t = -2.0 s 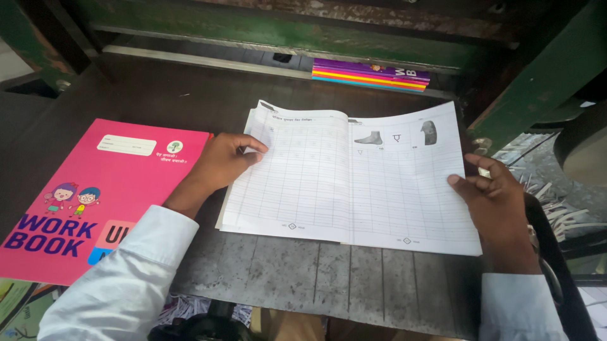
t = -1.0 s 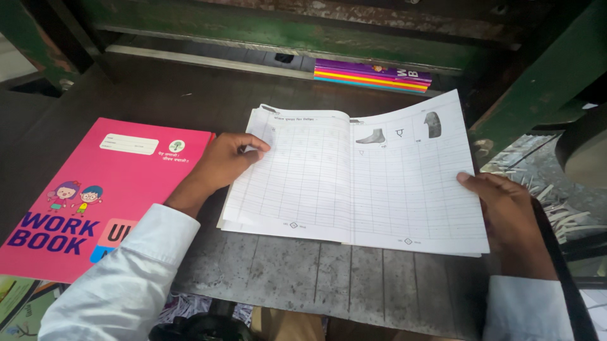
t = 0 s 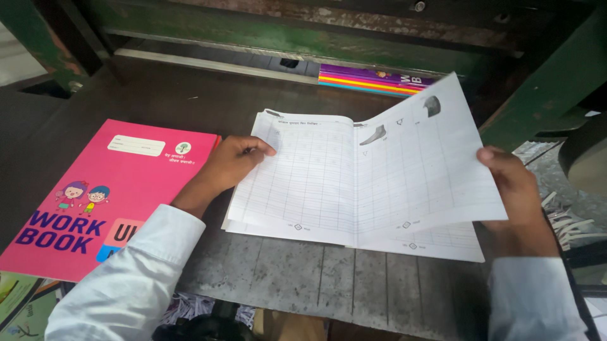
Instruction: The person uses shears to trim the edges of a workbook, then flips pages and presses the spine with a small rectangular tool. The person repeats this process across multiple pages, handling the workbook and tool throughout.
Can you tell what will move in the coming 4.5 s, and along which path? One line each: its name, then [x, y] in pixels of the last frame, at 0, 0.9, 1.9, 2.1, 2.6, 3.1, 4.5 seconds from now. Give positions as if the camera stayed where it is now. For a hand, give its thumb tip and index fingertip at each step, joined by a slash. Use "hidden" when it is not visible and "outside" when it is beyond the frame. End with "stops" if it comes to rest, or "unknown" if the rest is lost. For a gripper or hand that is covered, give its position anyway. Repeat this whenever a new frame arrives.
small dark brown rectangular tool: hidden [476, 184] [476, 184] [476, 184] [477, 188] [477, 191] [368, 173]
left hand: [263, 154]/[273, 154] [266, 167]/[276, 162] [278, 149]/[277, 151] [274, 154]/[272, 137] [268, 155]/[278, 150] [267, 157]/[278, 155] [273, 159]/[277, 155]
right hand: [487, 152]/[461, 149] [415, 157]/[386, 155] [370, 176]/[346, 184] [381, 168]/[357, 176] [436, 152]/[433, 148] [469, 181]/[485, 169] [379, 183]/[369, 164]

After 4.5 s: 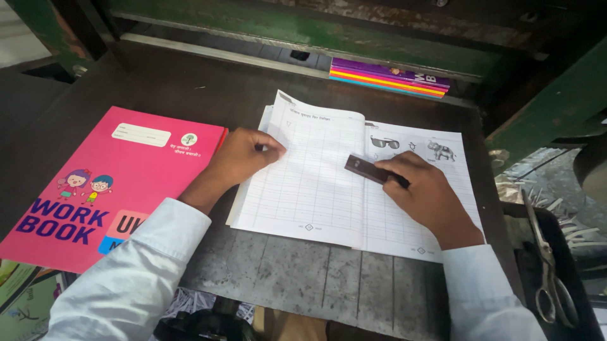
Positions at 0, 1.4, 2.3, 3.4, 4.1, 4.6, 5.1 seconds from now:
small dark brown rectangular tool: [377, 173] [374, 177] [376, 154] [371, 131] [372, 123] [371, 126] [367, 135]
right hand: [387, 184]/[378, 163] [391, 193]/[374, 177] [392, 168]/[372, 156] [384, 143]/[369, 133] [378, 137]/[368, 120] [385, 137]/[371, 124] [381, 150]/[372, 133]

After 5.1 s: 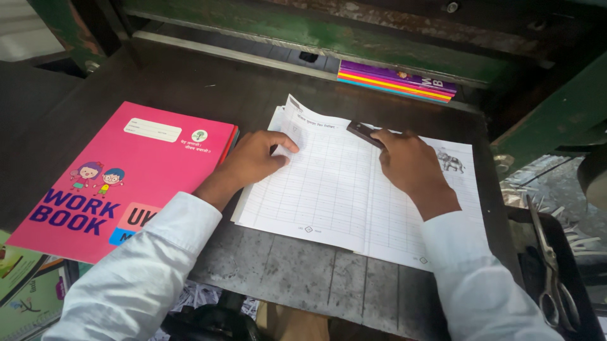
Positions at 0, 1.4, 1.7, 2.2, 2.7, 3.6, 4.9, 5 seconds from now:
open workbook with white lined pages: [370, 189] [369, 188] [368, 188] [369, 188] [369, 187] [367, 174] stops
small dark brown rectangular tool: [373, 137] [369, 171] [367, 175] [365, 183] [365, 190] [371, 165] [372, 178] [372, 179]
right hand: [386, 152]/[378, 135] [384, 181]/[371, 167] [383, 187]/[370, 174] [380, 198]/[369, 182] [380, 203]/[369, 186] [383, 177]/[375, 163] [386, 191]/[374, 179] [386, 193]/[375, 180]

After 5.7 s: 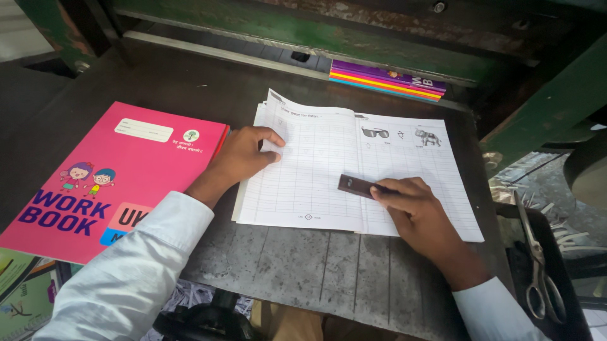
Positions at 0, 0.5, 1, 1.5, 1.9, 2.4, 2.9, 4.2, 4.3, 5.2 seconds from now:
small dark brown rectangular tool: [370, 190] [372, 203] [375, 212] [379, 221] [380, 224] [380, 225] [373, 214] [352, 152] [353, 149] [355, 126]
right hand: [385, 205]/[373, 191] [389, 219]/[376, 204] [392, 229]/[378, 212] [394, 242]/[382, 224] [397, 246]/[384, 226] [399, 246]/[385, 228] [392, 233]/[375, 216] [366, 160]/[354, 152] [366, 155]/[353, 148] [363, 132]/[353, 123]

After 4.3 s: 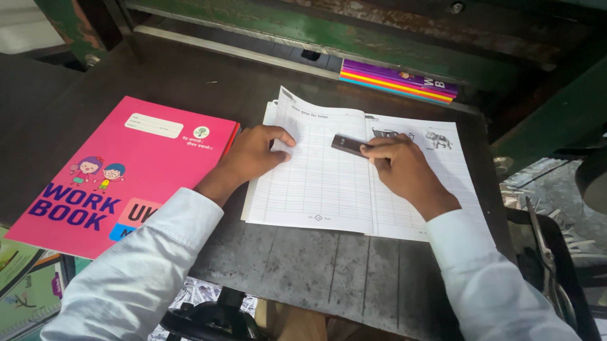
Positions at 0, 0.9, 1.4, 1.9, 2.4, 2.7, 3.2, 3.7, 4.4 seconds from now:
small dark brown rectangular tool: [361, 150] [365, 127] [406, 145] [483, 175] hidden hidden hidden hidden hidden
right hand: [374, 156]/[362, 149] [373, 133]/[363, 123] [412, 157]/[409, 143] [472, 169]/[477, 156] [471, 162]/[474, 156] [459, 172]/[466, 170] [456, 185]/[469, 182] [461, 184]/[472, 172] [466, 182]/[473, 178]

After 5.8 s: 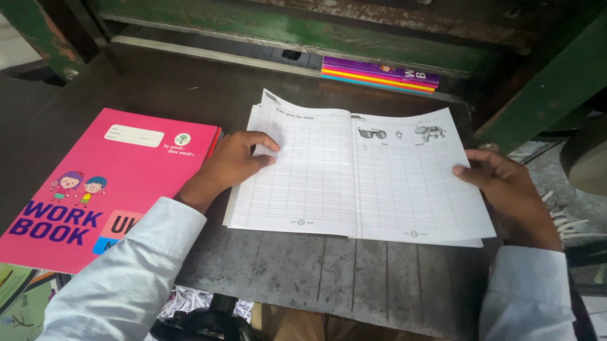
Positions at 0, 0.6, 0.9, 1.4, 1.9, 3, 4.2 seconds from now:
left hand: [272, 162]/[276, 151] [271, 162]/[276, 151] [271, 163]/[275, 152] [272, 162]/[276, 151] [271, 160]/[276, 151] [274, 126]/[281, 150] [274, 148]/[273, 147]
right hand: [458, 172]/[460, 158] [466, 161]/[471, 137] [466, 156]/[468, 130] [467, 136]/[447, 118] [447, 122]/[428, 101] [320, 150]/[314, 124] [335, 143]/[316, 128]

